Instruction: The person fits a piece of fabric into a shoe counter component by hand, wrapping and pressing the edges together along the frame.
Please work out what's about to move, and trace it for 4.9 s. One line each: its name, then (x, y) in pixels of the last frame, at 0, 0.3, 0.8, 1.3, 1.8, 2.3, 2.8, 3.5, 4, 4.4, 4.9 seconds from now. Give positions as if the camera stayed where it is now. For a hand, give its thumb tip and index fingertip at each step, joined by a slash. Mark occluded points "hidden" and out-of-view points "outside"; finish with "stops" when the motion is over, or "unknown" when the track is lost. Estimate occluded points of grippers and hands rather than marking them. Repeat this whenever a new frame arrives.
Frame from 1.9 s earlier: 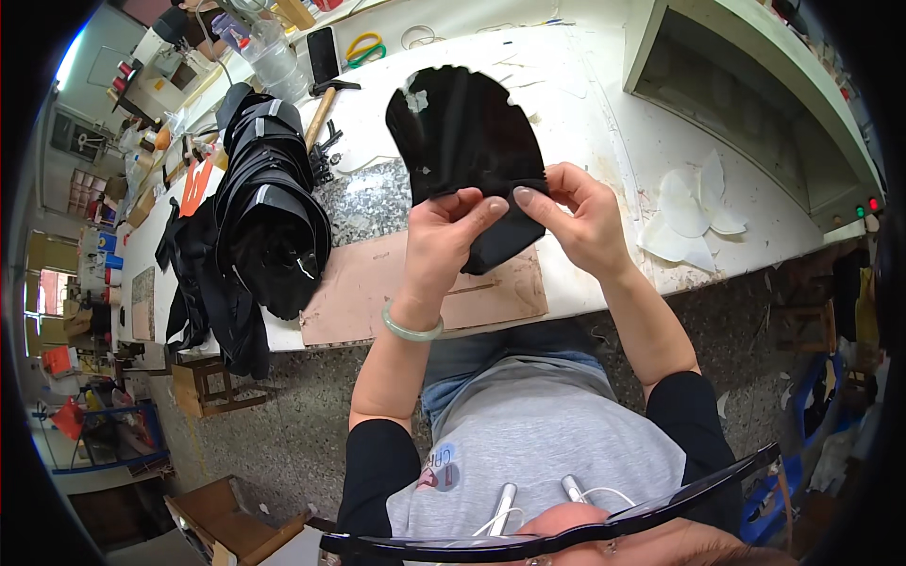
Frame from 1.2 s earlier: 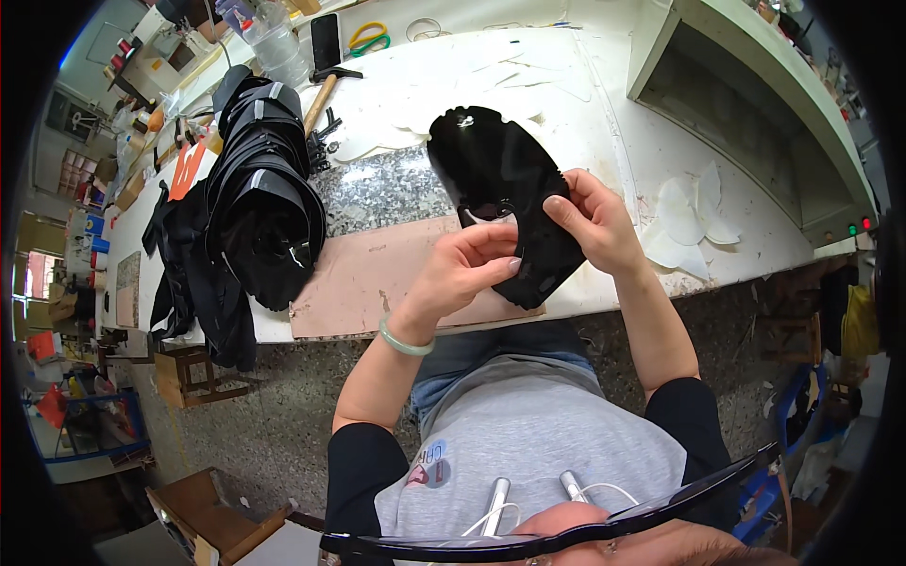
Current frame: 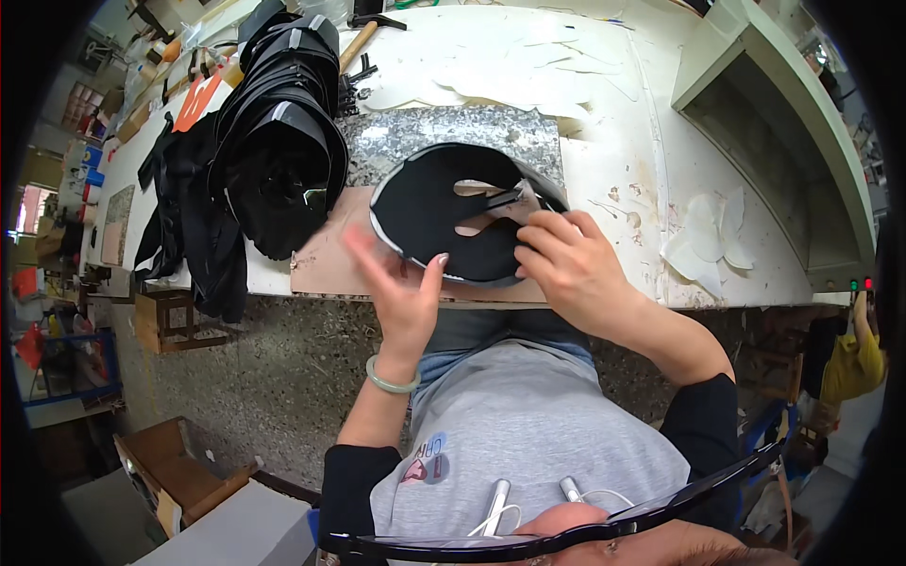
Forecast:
glossy black shoe upper: (456, 215) (464, 216) (463, 212) (466, 206) (462, 211) (481, 236) (480, 236) (526, 302) (505, 231) (525, 261) (524, 293)
left hand: (439, 258)/(391, 232) (492, 285)/(491, 262) (494, 272)/(497, 263) (513, 281)/(509, 242) (522, 278)/(527, 235) (518, 287)/(516, 262) (509, 328)/(519, 274) (527, 315)/(555, 276) (545, 283)/(560, 268) (543, 275)/(558, 256) (555, 294)/(567, 273)
right hand: (535, 272)/(528, 250) (539, 291)/(533, 268) (537, 284)/(530, 251) (546, 261)/(550, 260) (548, 268)/(559, 268) (567, 313)/(566, 291) (561, 317)/(565, 298) (612, 313)/(604, 309) (590, 305)/(580, 296) (589, 308)/(586, 304) (596, 288)/(589, 274)

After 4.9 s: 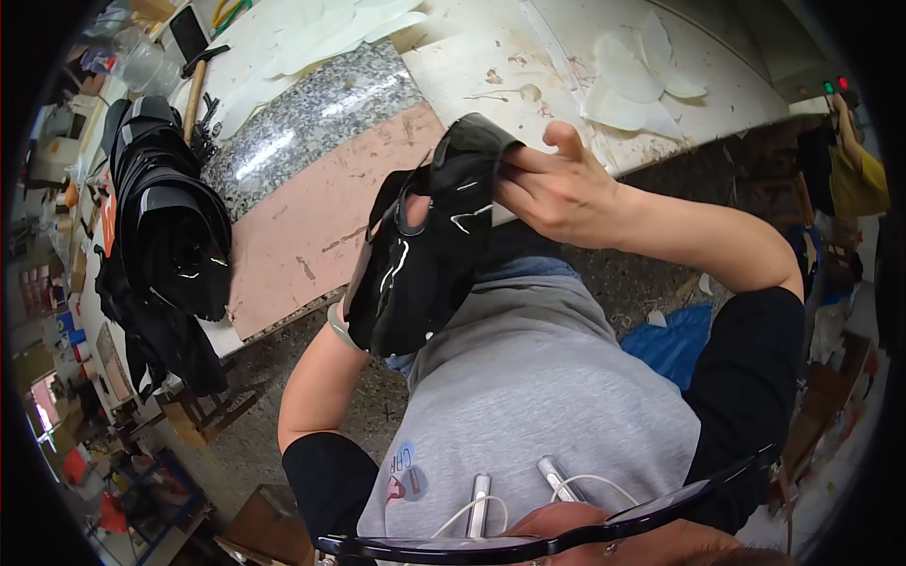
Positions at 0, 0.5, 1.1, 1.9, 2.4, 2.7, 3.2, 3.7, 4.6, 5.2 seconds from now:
glossy black shoe upper: (428, 238) (393, 149) (243, 69) (290, 173) (224, 111) (306, 74) (350, 150) (395, 131) (446, 262) (449, 258)
left hand: (459, 223)/(465, 192) (435, 258)/(441, 234) (256, 165)/(232, 124) (309, 267)/(306, 203) (163, 87)/(209, 32) (262, 67)/(269, 45) (313, 80)/(312, 63) (369, 139)/(359, 111) (450, 317)/(438, 282) (437, 303)/(439, 284)
right hand: (510, 192)/(494, 180) (508, 224)/(498, 207) (260, 24)/outside (353, 247)/(357, 214) (212, 92)/(233, 86) (269, 37)/(283, 30) (301, 53)/(325, 60) (332, 86)/(344, 59) (506, 286)/(493, 270) (505, 269)/(489, 258)

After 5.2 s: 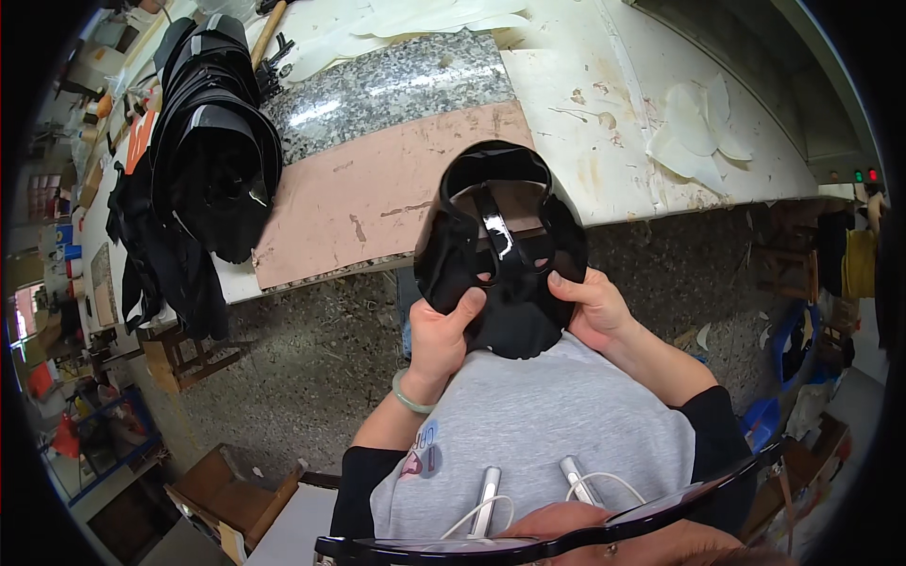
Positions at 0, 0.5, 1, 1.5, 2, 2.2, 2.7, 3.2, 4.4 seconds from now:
glossy black shoe upper: (501, 252) (590, 188) (449, 166) (448, 160) (448, 172) (446, 162) (417, 184) (366, 71) (418, 129)
left hand: (482, 292)/(485, 275) (409, 245)/(430, 232) (380, 181)/(351, 147) (372, 179)/(344, 148) (374, 186)/(351, 144) (370, 164)/(343, 108) (307, 179)/(304, 158) (309, 169)/(313, 184) (446, 249)/(442, 246)
right hand: (553, 274)/(537, 261) (613, 174)/(599, 150) (466, 254)/(465, 207) (433, 213)/(424, 179) (502, 214)/(478, 145) (489, 255)/(475, 184) (394, 289)/(380, 226) (348, 208)/(342, 201) (500, 231)/(493, 219)

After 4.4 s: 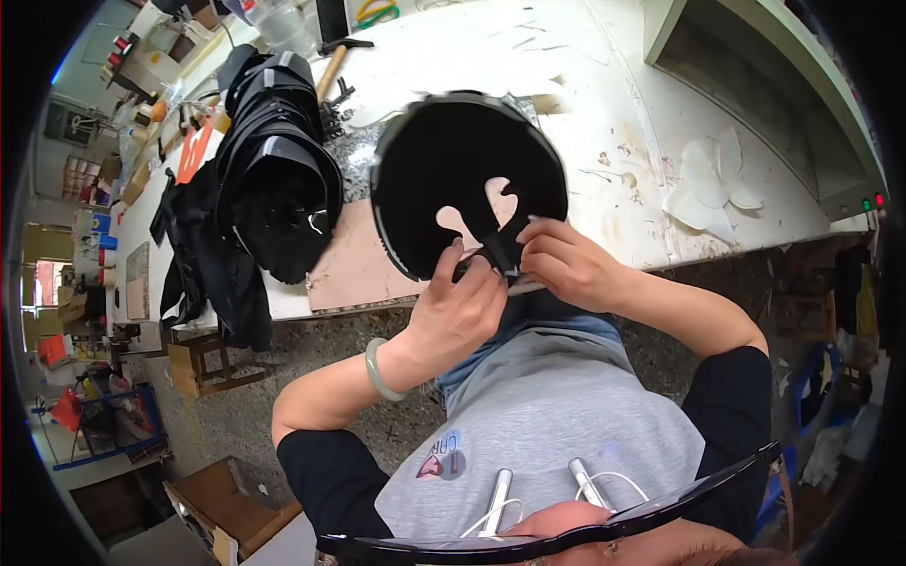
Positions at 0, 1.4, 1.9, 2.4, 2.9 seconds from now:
glossy black shoe upper: (469, 187) (506, 172) (462, 189) (515, 138) (495, 11)
left hand: (487, 293)/(483, 290) (466, 288)/(411, 238) (492, 261)/(491, 235) (518, 194)/(505, 185) (404, 152)/(381, 95)
right hand: (533, 279)/(528, 269) (515, 250)/(523, 225) (517, 217)/(497, 198) (561, 151)/(541, 132) (562, 42)/(544, 14)

